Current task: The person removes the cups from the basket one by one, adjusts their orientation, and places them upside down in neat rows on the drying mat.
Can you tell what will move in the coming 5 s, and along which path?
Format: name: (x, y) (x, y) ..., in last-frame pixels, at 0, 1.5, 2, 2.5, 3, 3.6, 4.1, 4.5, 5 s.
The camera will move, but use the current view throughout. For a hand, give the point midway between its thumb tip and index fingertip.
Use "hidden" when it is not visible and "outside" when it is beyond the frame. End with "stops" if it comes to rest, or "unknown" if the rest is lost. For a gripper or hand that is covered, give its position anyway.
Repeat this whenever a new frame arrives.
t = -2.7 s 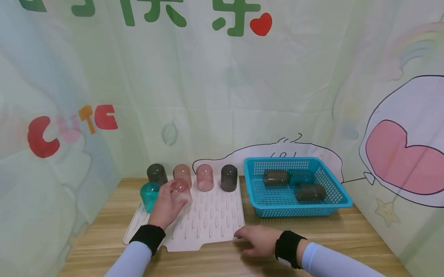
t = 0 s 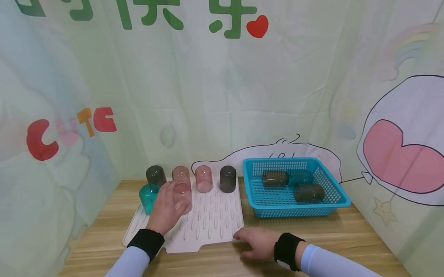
left hand: (176, 191) (197, 241) stops
right hand: (229, 245) (228, 244) (234, 220) (271, 183) (296, 183) (303, 187) (304, 188) (302, 191) (301, 192)

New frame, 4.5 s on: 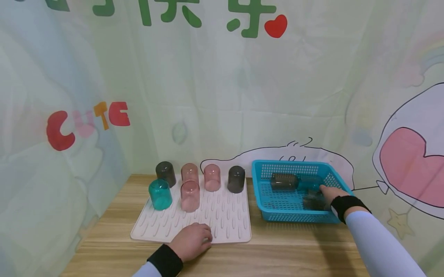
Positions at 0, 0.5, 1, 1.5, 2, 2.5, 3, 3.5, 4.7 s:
translucent amber cup: (317, 200) (316, 200) (311, 190) (306, 188) (294, 188) (282, 192) (271, 199) (263, 207) (255, 217)
left hand: (204, 242) (204, 242) (204, 242) (204, 242) (204, 242) (204, 242) (205, 241) (205, 240) (241, 224)
right hand: (312, 196) (310, 197) (303, 190) (298, 187) (287, 188) (273, 191) (262, 198) (254, 204) (244, 215)

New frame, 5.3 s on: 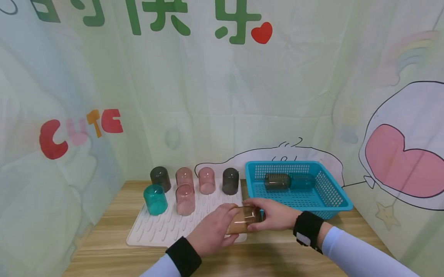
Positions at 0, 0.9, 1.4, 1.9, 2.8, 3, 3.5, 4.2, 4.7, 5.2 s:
translucent amber cup: (244, 219) (233, 216) (234, 216) (232, 219) (223, 215) (220, 210) (213, 198) stops
left hand: (232, 221) (223, 215) (226, 213) (228, 217) (219, 212) (215, 206) (207, 193) stops
right hand: (236, 213) (230, 208) (226, 209) (223, 211) (227, 213) (229, 221) (232, 241) (232, 245) stops

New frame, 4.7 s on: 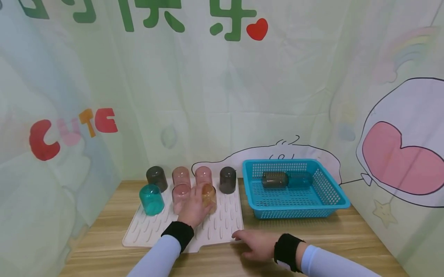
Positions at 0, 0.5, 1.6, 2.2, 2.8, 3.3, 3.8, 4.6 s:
left hand: (201, 193) (201, 194) (195, 201) (204, 230) (207, 243) stops
right hand: (229, 245) (229, 245) (228, 245) (228, 246) (229, 235) (244, 201) (264, 178) (270, 179)

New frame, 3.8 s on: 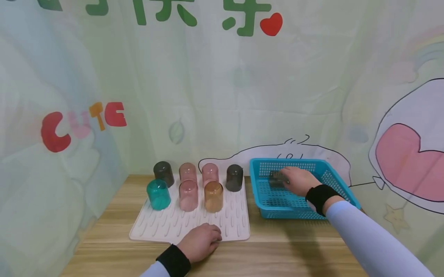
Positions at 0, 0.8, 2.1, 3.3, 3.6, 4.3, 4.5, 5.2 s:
translucent amber cup: (280, 179) (281, 178) (282, 185) (283, 181) (281, 183) (275, 187) (271, 188) (263, 193)
right hand: (272, 178) (277, 179) (277, 184) (274, 182) (272, 183) (266, 187) (263, 188) (254, 192)

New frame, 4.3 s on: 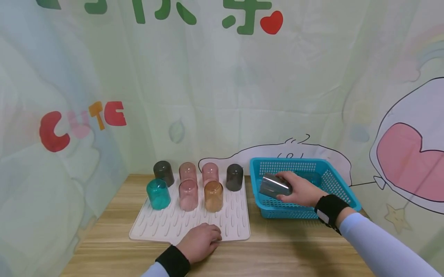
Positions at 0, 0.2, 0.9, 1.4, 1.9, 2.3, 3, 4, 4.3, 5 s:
translucent amber cup: (275, 187) (272, 188) (263, 193) (258, 199) (254, 203) (251, 206) (247, 213) (246, 217) (241, 216) (237, 218)
left hand: (212, 241) (212, 241) (212, 241) (212, 241) (212, 241) (213, 222) (237, 220) (235, 219) (229, 216) (227, 216)
right hand: (267, 186) (263, 188) (255, 192) (249, 198) (246, 201) (243, 204) (237, 212) (234, 214) stops

